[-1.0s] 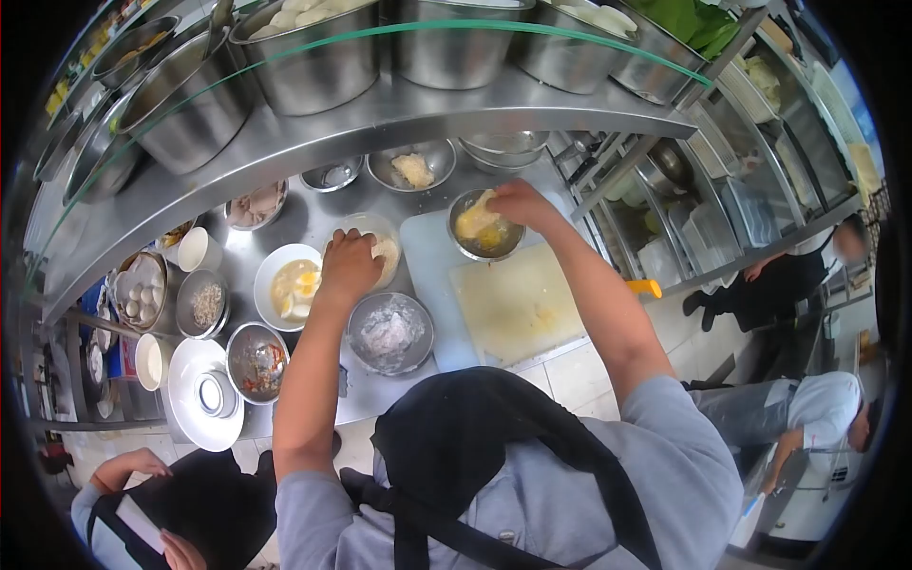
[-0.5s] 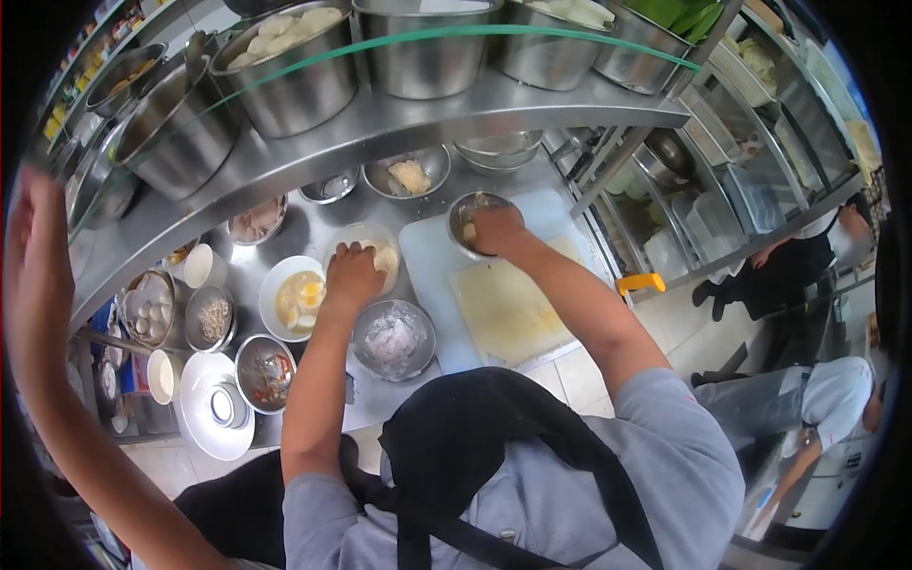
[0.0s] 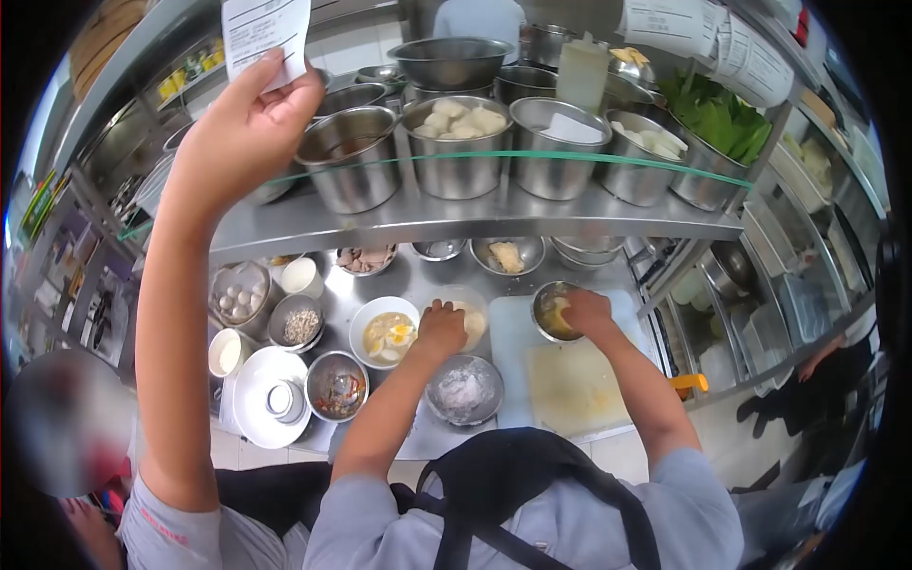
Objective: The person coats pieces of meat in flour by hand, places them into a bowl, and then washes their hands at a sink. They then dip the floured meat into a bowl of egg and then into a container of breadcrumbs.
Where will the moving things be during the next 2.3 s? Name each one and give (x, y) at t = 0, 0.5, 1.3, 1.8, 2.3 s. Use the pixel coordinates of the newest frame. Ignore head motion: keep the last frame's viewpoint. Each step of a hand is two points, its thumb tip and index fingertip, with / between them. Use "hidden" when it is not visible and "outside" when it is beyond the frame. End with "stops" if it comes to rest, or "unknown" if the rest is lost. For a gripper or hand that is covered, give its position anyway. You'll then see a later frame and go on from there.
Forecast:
left hand: (462, 333)/(458, 320) (476, 333)/(475, 318) (479, 334)/(476, 321) (480, 332)/(478, 317) (456, 323)/(454, 309)
right hand: (564, 311)/(569, 305) (569, 312)/(574, 307) (577, 324)/(579, 322) (578, 308)/(579, 300) (576, 304)/(578, 299)

